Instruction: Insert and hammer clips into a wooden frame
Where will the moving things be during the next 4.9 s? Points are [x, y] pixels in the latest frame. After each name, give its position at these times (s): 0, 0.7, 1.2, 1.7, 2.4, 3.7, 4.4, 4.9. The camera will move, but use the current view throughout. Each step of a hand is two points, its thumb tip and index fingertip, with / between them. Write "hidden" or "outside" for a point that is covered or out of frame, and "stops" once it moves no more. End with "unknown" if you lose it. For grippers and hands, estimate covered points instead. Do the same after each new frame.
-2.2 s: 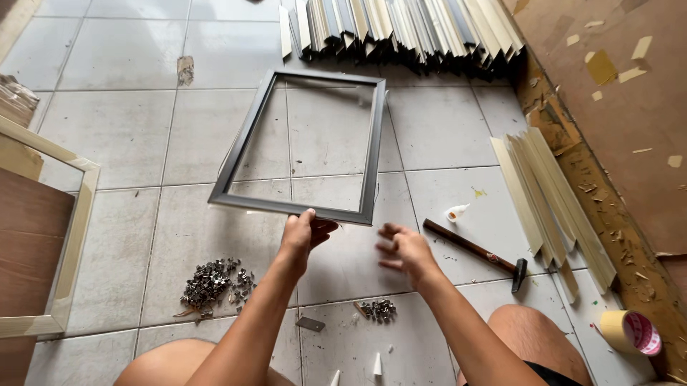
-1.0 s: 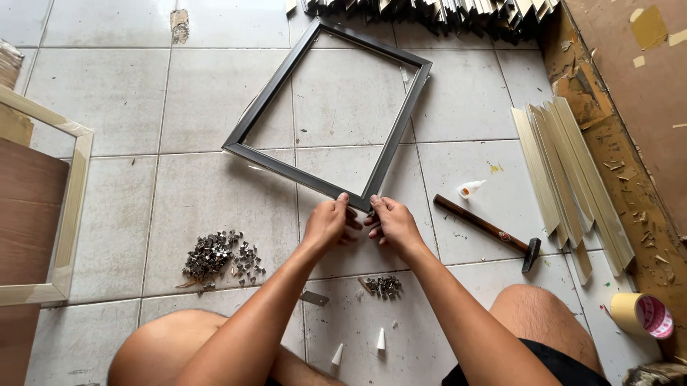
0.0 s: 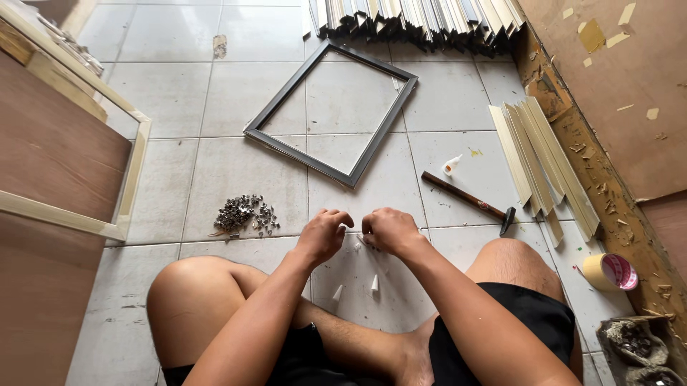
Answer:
wooden-handled hammer: [469, 199] [469, 199] [469, 199] [469, 199] [469, 199] [383, 198] [374, 202] [374, 202]
left hand: [342, 229]/[350, 227] [343, 207]/[344, 190] [345, 210]/[345, 178] [347, 220]/[353, 187] [356, 212]/[357, 182] [355, 215]/[352, 186] stops
right hand: [368, 238]/[366, 236] [365, 201]/[366, 202] [359, 170]/[356, 166] [356, 176]/[351, 161] [387, 173]/[395, 160] [369, 194]/[371, 199] [366, 196]/[363, 180] [366, 196]/[365, 182]

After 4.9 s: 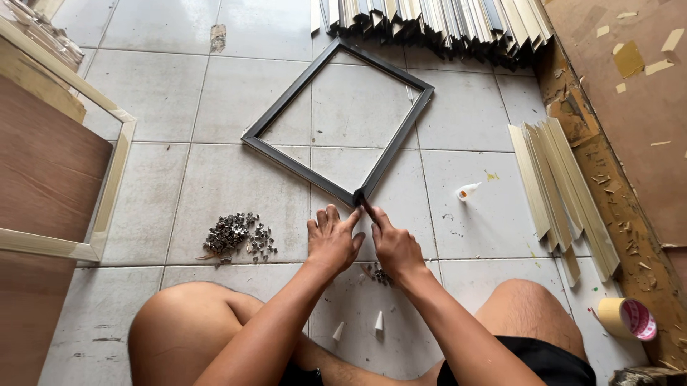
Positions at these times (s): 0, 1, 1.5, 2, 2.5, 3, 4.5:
wooden-handled hammer: [382, 228] [423, 234] stops
left hand: [363, 237]/[360, 211] [358, 226]/[358, 218] [356, 231]/[351, 204] [356, 239]/[350, 203] [358, 241]/[351, 204] [359, 239]/[351, 205] [343, 220]/[341, 206]
right hand: [376, 225]/[374, 208] [376, 261]/[379, 248] [372, 217]/[373, 215] [363, 201]/[360, 198] [361, 201]/[359, 199] [382, 193]/[369, 181] [359, 208]/[356, 200]

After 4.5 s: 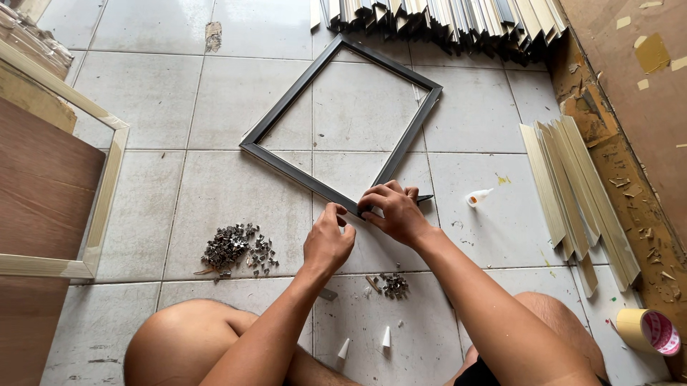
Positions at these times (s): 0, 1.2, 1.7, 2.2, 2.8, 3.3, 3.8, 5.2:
dark gray picture frame: [343, 121] [343, 121] [343, 121] [343, 121] [343, 121] [343, 121] [340, 118] [321, 121]
wooden-handled hammer: [429, 238] [431, 245] [400, 244] [399, 244] [397, 247] [447, 264] stops
left hand: [347, 230]/[343, 214] [352, 247]/[357, 215] [351, 248]/[349, 212] [352, 247]/[350, 211] [353, 246]/[350, 212] [352, 240]/[354, 210] [339, 218]/[340, 184] [326, 179]/[320, 174]
right hand: [363, 215]/[360, 207] [416, 237]/[436, 225] [391, 245]/[386, 212] [388, 245]/[381, 209] [387, 246]/[380, 213] [433, 248]/[438, 252] [388, 222]/[382, 197] [385, 200]/[372, 235]

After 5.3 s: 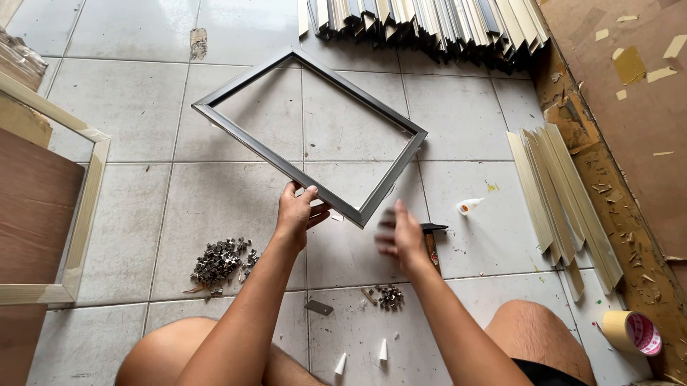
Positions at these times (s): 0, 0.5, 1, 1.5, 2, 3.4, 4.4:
wooden-handled hammer: [434, 267] [434, 267] [434, 267] [434, 267] [434, 267] [408, 252] [397, 256]
left hand: [315, 188]/[308, 182] [333, 199]/[328, 199] [359, 250]/[360, 239] [357, 264]/[354, 223] [355, 267]/[357, 229] [360, 268]/[359, 228] [368, 268]/[359, 230]
right hand: [399, 199]/[387, 211] [372, 205]/[368, 235] [388, 275]/[396, 282] [375, 227]/[375, 218] [365, 221]/[355, 210] [392, 241]/[386, 205] [377, 239]/[368, 209]

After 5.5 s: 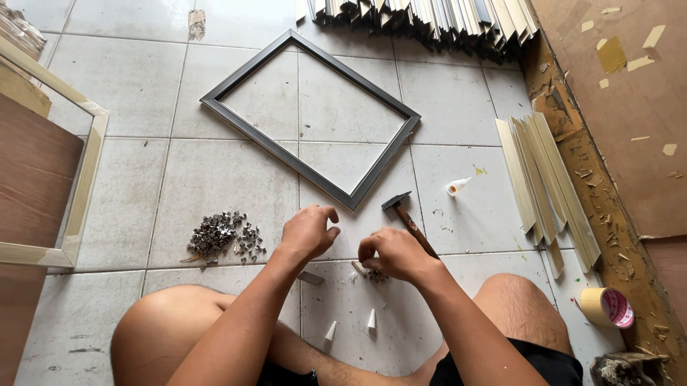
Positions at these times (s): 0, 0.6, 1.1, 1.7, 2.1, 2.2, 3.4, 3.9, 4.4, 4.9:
wooden-handled hammer: [421, 239] [421, 239] [421, 239] [421, 239] [421, 239] [421, 239] [423, 239] [399, 230] [392, 228] [390, 231]
left hand: [335, 230]/[336, 223] [351, 224]/[351, 215] [349, 226]/[351, 218] [352, 233]/[355, 224] [347, 228]/[349, 207] [347, 228]/[347, 204] [345, 230]/[344, 201] [337, 231]/[343, 201] [328, 227]/[343, 199] [327, 226]/[345, 199]
right hand: [364, 264]/[364, 263] [383, 247]/[383, 244] [364, 260]/[367, 260] [371, 255]/[368, 254] [363, 213]/[364, 211] [364, 200]/[363, 192] [395, 223]/[412, 205] [375, 215]/[370, 193] [372, 214]/[368, 188] [370, 218]/[364, 193]

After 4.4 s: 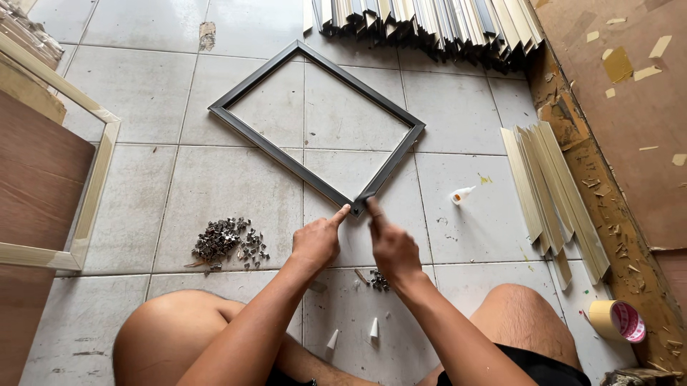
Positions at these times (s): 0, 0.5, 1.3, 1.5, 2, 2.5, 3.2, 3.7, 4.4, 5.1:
dark gray picture frame: [318, 122] [318, 122] [316, 118] [316, 117] [336, 134] [340, 123] [338, 122] [344, 127] stops
wooden-handled hammer: [393, 236] [391, 239] [428, 249] [431, 244] stops
left hand: [330, 234]/[346, 207] [329, 233]/[347, 207] [367, 220]/[364, 186] [349, 215]/[352, 179] [258, 199]/[292, 193] [342, 185]/[346, 201] [352, 195]/[357, 215] [351, 235]/[347, 239] [348, 239]/[346, 234] [341, 237]/[344, 216]
right hand: [374, 222]/[370, 195] [372, 226]/[366, 201] [405, 229]/[422, 218] [388, 207]/[394, 200] [401, 190]/[396, 200] [370, 192]/[362, 220] [365, 196]/[359, 219] [372, 264]/[375, 260] [365, 236]/[368, 231] [358, 205]/[355, 198]

